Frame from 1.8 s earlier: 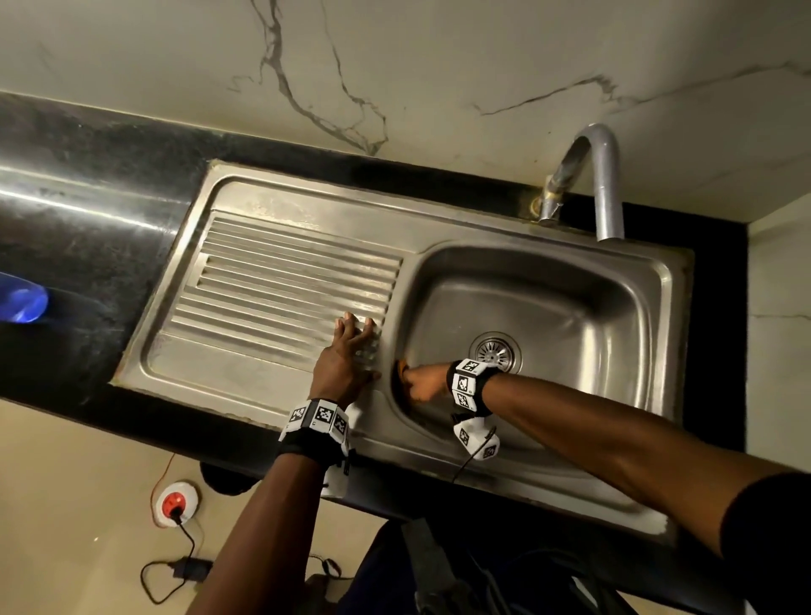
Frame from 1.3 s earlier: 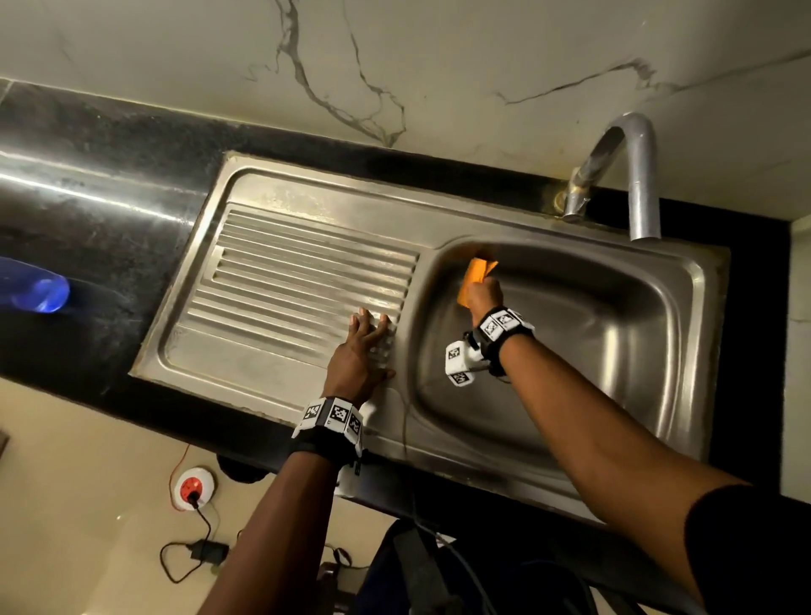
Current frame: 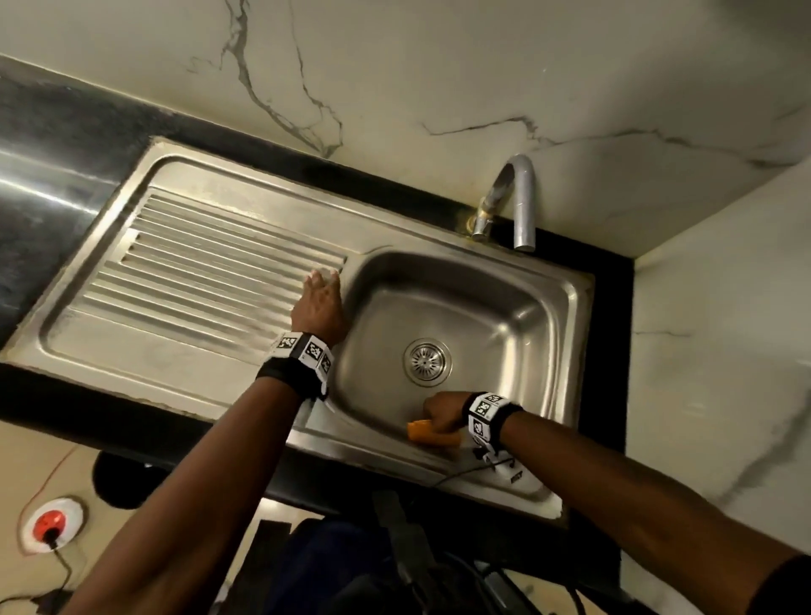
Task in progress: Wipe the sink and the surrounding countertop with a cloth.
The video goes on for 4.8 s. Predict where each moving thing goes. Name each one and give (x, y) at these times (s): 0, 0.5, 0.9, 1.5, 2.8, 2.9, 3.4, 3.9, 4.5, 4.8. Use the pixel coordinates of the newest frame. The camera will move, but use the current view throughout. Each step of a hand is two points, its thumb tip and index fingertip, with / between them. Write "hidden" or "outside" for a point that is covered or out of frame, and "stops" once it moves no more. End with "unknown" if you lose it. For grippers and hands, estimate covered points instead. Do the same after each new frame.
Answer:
orange cloth: (431, 434) (535, 336) (501, 447) (531, 338) (489, 448) (490, 429) (520, 342) (494, 438) (510, 346) (505, 382)
left hand: (345, 319)/(332, 273) (326, 320)/(329, 272) (326, 322)/(329, 273) (326, 316)/(327, 272) (325, 323)/(329, 272) (324, 320)/(328, 271) stops
right hand: (427, 424)/(444, 422) (543, 339)/(543, 336) (517, 450)/(520, 448) (552, 346)/(550, 342) (495, 453)/(517, 453) (498, 432)/(506, 437) (525, 356)/(527, 356) (491, 444)/(508, 442) (516, 362)/(519, 361) (510, 396)/(508, 393)

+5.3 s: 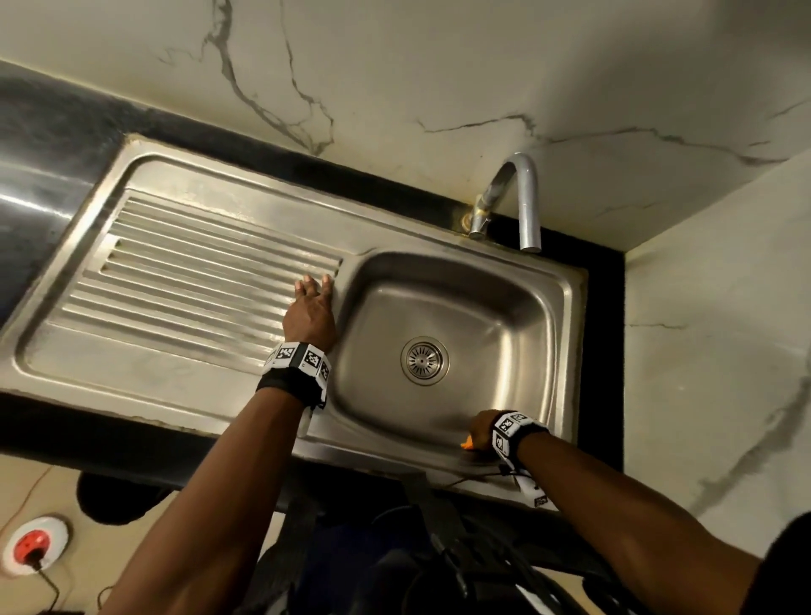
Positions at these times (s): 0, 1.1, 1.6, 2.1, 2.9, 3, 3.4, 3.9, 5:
orange cloth: (469, 443) (522, 323) (538, 305) (422, 259) (530, 310) (529, 308) (428, 268) (409, 294) (368, 296)
left hand: (325, 328)/(324, 275) (350, 302)/(343, 232) (348, 305)/(342, 231) (333, 297)/(344, 231) (339, 312)/(343, 229) (338, 311)/(344, 229) stops
right hand: (461, 442)/(478, 436) (495, 327)/(504, 334) (495, 280)/(502, 286) (399, 261)/(421, 263) (485, 292)/(495, 303) (491, 288)/(502, 297) (401, 274)/(423, 272) (403, 300)/(405, 283) (362, 292)/(368, 303)

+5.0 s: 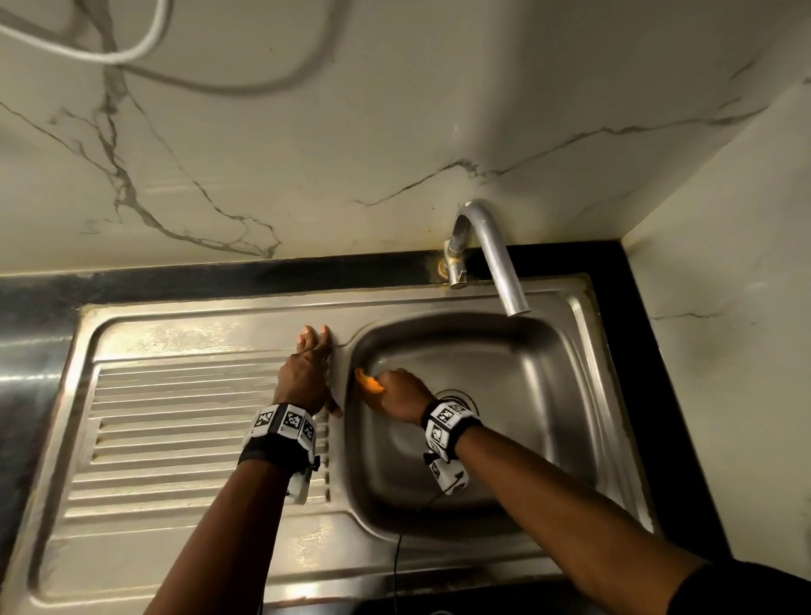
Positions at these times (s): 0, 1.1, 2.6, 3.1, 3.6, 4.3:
orange cloth: (369, 383) (481, 315) (491, 247) (495, 258) (497, 261) (488, 259)
left hand: (337, 411)/(324, 324) (341, 410)/(323, 325) (369, 355)/(353, 331) (376, 369)/(347, 326) (378, 368)/(347, 325) (446, 337)/(427, 282)
right hand: (361, 384)/(372, 389) (502, 341)/(496, 315) (502, 285)/(506, 246) (486, 310)/(478, 265) (466, 304)/(466, 266) (470, 289)/(471, 259)

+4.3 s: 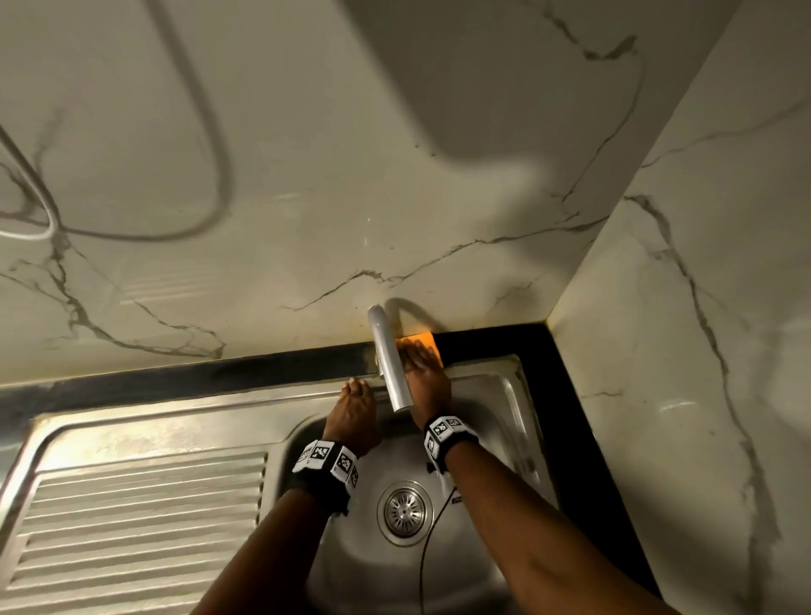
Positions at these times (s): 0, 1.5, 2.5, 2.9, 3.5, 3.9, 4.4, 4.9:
orange cloth: (419, 347) (421, 343) (458, 338) (459, 350) (457, 354) (519, 336) (528, 367) (518, 368)
left hand: (380, 428)/(361, 374) (365, 441)/(362, 375) stops
right hand: (404, 378)/(403, 349) (410, 390)/(403, 346) (462, 342)/(457, 342) (472, 357)/(448, 344) (487, 369)/(459, 346) (527, 337)/(533, 347) (541, 397)/(537, 392) (533, 406)/(508, 369)

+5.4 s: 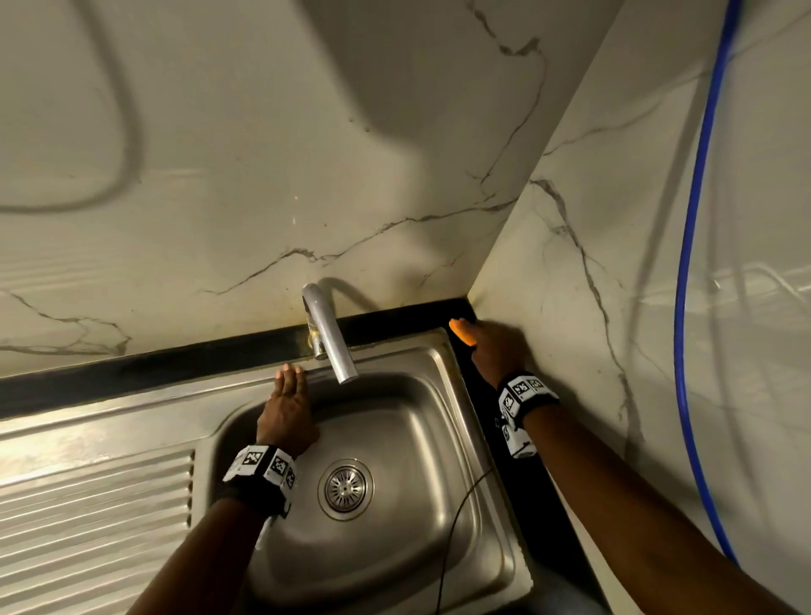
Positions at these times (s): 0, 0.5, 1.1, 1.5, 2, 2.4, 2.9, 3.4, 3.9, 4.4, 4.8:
orange cloth: (464, 332) (468, 371) (492, 410) (483, 398) (522, 482) (505, 450) (550, 558) (563, 587) (551, 569) outside outside
left hand: (311, 424)/(298, 365) (420, 479)/(411, 430) (495, 579)/(479, 494) (486, 579)/(479, 491) (491, 587)/(485, 498) (490, 588)/(484, 498) outside/(454, 571) outside/(426, 590) outside/(423, 587) outside/(421, 581) outside/(423, 597)
right hand: (470, 340)/(455, 337) (483, 391)/(469, 352) (513, 429)/(498, 390) (486, 419)/(470, 381) (532, 509)/(509, 462) (525, 478)/(495, 436) (564, 588)/(537, 533) outside/(556, 570) outside/(556, 559) outside outside

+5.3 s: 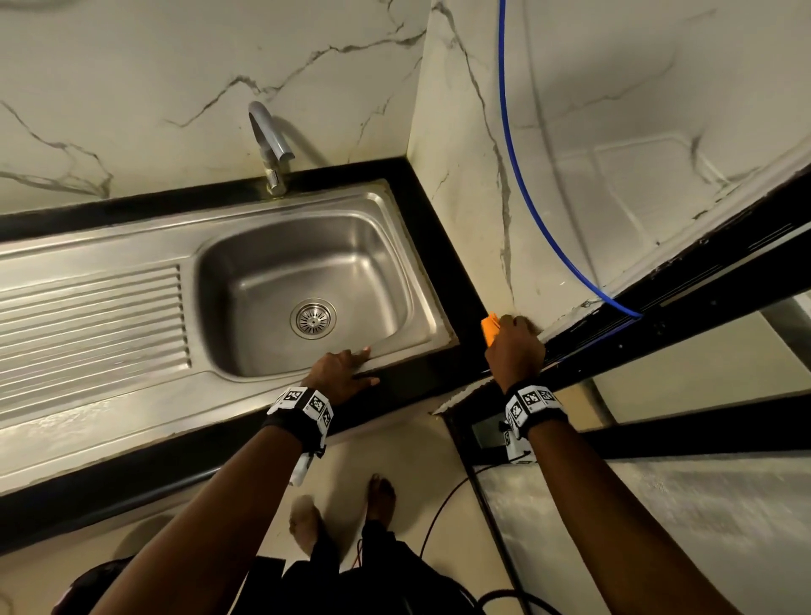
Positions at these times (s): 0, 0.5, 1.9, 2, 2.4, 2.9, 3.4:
orange cloth: (492, 330) (319, 409) (475, 336) (474, 336) (477, 335) (477, 336) (478, 342)
left hand: (375, 376)/(367, 345) (332, 333)/(330, 353) (354, 354)/(342, 349) (354, 351)/(346, 346) (358, 360)/(354, 350) (319, 386)/(313, 364) (319, 400)/(311, 387)
right hand: (492, 350)/(502, 333) (327, 402)/(331, 407) (462, 361)/(475, 341) (465, 359)/(476, 340) (470, 356)/(467, 353) (468, 363)/(470, 348) (447, 364)/(469, 339)

